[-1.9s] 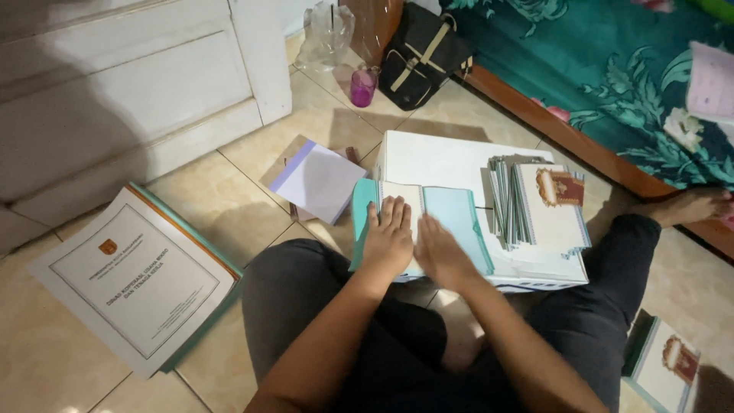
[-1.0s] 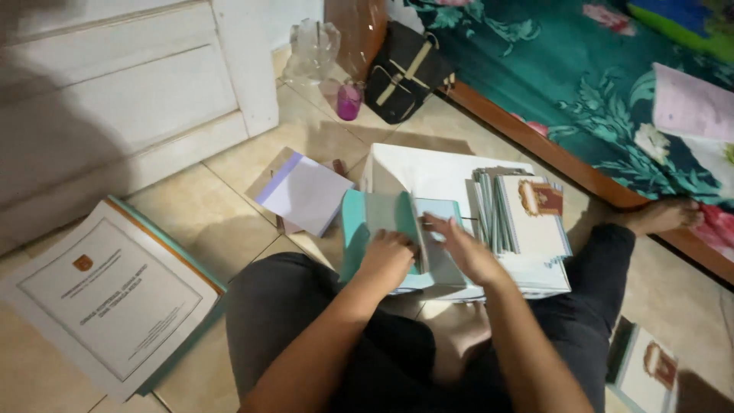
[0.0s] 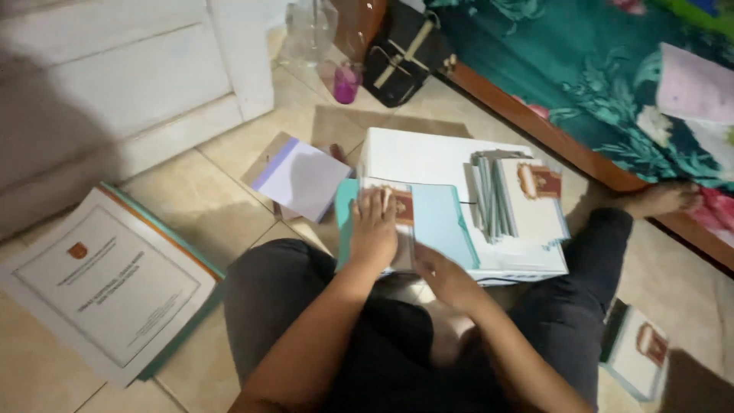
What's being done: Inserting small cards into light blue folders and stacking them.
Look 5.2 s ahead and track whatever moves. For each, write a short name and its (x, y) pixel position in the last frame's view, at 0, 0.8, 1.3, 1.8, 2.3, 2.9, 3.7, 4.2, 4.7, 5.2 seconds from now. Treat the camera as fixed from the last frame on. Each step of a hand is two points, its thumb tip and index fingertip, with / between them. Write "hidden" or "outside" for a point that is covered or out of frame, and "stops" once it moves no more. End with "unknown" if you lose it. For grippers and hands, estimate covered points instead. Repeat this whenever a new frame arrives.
cream and teal folding card: (388, 226) (529, 198) stops
cream and teal folding card: (438, 226) (438, 226) (396, 224) (364, 229) (363, 232) (374, 235) (378, 222) (376, 230) (384, 228) (421, 216)
left hand: (389, 229)/(392, 201) (429, 256)/(425, 230) (427, 260)/(414, 226) (409, 215)/(403, 198) (392, 230)/(396, 207) (390, 238)/(398, 198) (392, 242)/(403, 230) (396, 231)/(392, 206) (383, 216)/(367, 192) (395, 213)/(381, 180)
right hand: (417, 269)/(421, 245) (540, 210)/(567, 205) (461, 249)/(474, 234) (434, 259)/(420, 251) (399, 211)/(402, 187) (403, 246)/(417, 230) (406, 240)/(407, 229) (390, 228)/(393, 204) (401, 290)/(414, 256) (436, 246)/(449, 223)

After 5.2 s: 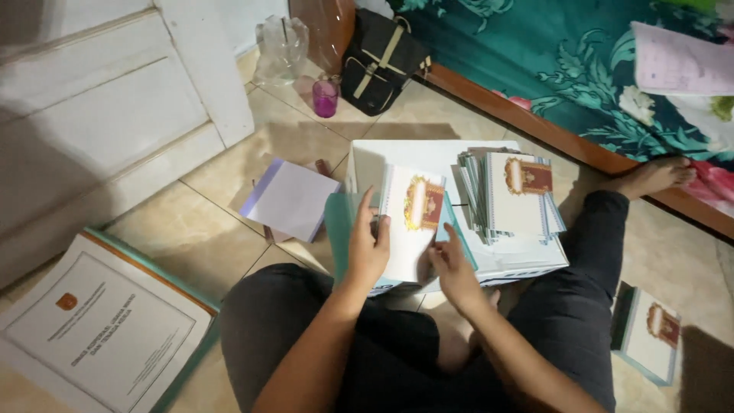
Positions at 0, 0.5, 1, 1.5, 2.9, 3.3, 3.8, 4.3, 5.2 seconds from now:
cream and teal folding card: (409, 224) (517, 192) (516, 193) (516, 193) (516, 193) (516, 193) (516, 193) (516, 193) hidden
cream and teal folding card: (399, 235) (399, 235) (386, 237) (343, 248) (397, 226) (350, 245) (364, 244) (373, 243) (516, 193)
cream and teal folding card: hidden hidden hidden (429, 228) (429, 228) (429, 228) (429, 228) (429, 228) (397, 233)
left hand: (386, 221)/(369, 188) (428, 257)/(422, 234) (423, 255)/(410, 230) (400, 239)/(395, 207) (402, 252)/(393, 237) (364, 213)/(354, 186) (378, 234)/(378, 214) (381, 232)/(369, 206) (423, 264)/(409, 232)
right hand: (429, 251)/(442, 225) (536, 199)/(543, 195) (455, 245)/(470, 236) (400, 290)/(401, 257) (470, 215)/(463, 211) (381, 285)/(384, 248) (388, 239)/(384, 210) (398, 264)/(407, 239) (464, 251)/(466, 235)

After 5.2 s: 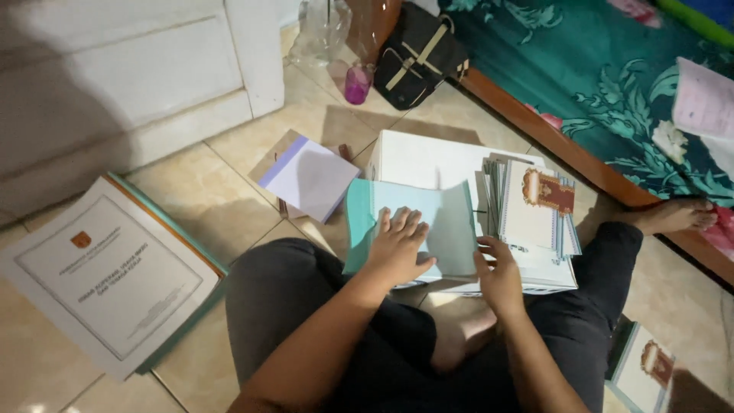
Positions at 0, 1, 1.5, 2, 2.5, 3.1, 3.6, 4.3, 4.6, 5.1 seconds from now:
cream and teal folding card: (413, 227) (391, 220) (405, 227) (394, 222) (390, 230) (392, 226) (548, 207) stops
cream and teal folding card: hidden (448, 222) (448, 222) (448, 222) (448, 222) (448, 222) (448, 222) (403, 227) (395, 230) (394, 230)
left hand: (435, 261)/(425, 228) (407, 231)/(403, 200) (402, 230)/(399, 193) (396, 222)/(393, 207) (395, 219)/(389, 196) (389, 212)/(376, 190) (438, 252)/(438, 227) (411, 228)/(420, 202) (399, 232)/(409, 210) (399, 229)/(403, 213)
right hand: (477, 255)/(481, 240) (428, 271)/(428, 243) (426, 244)/(436, 232) (402, 254)/(407, 232) (394, 213)/(399, 187) (408, 245)/(416, 228) (555, 234)/(579, 223) (420, 278)/(429, 246) (425, 251)/(419, 237) (421, 289)/(429, 251)

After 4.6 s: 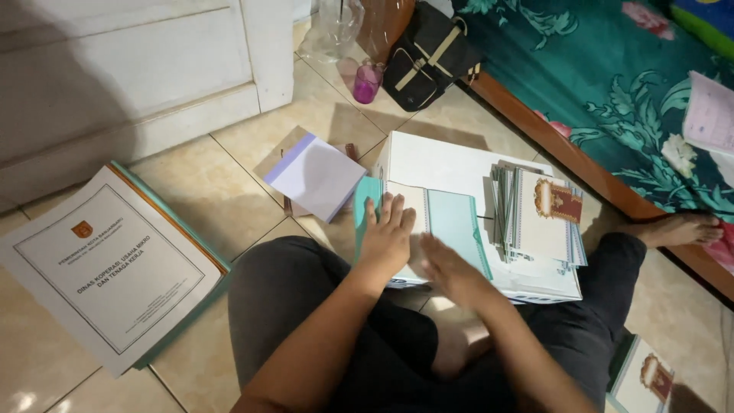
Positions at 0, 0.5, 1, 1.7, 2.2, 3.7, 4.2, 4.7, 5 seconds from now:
cream and teal folding card: (399, 229) (397, 229) (418, 224) (389, 236) (389, 233) (560, 210) (554, 211) stops
cream and teal folding card: (454, 227) (454, 227) (454, 227) (454, 227) (454, 227) (454, 227) (443, 226) (414, 223) (401, 226)
left hand: (401, 232)/(412, 210) (401, 229)/(406, 213) (406, 229)/(407, 205) (376, 197)/(382, 167) (392, 224)/(394, 199) (453, 254)/(455, 233) (447, 257)/(435, 228) (435, 213)/(423, 185) (420, 238)/(416, 210)
right hand: (427, 252)/(421, 237) (422, 289)/(430, 252) (448, 241)/(459, 231) (405, 276)/(404, 245) (405, 230)/(403, 200) (568, 234)/(590, 222) (478, 258)/(495, 244) (457, 267)/(449, 256) (427, 254)/(428, 228)

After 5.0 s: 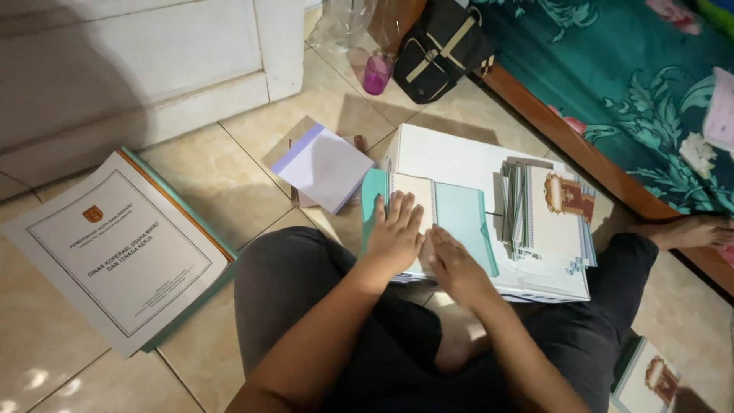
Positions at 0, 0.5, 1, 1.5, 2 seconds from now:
cream and teal folding card: (404, 223) (402, 217) (403, 223) (408, 216) (420, 224)
left hand: (423, 235)/(420, 207) (420, 229)/(418, 202) (421, 230)/(424, 194) (423, 251)/(420, 241) (417, 221)/(421, 202)
right hand: (430, 251)/(432, 225) (423, 282)/(433, 251) (437, 232)/(454, 218) (467, 231)/(452, 231) (426, 235)/(431, 211)

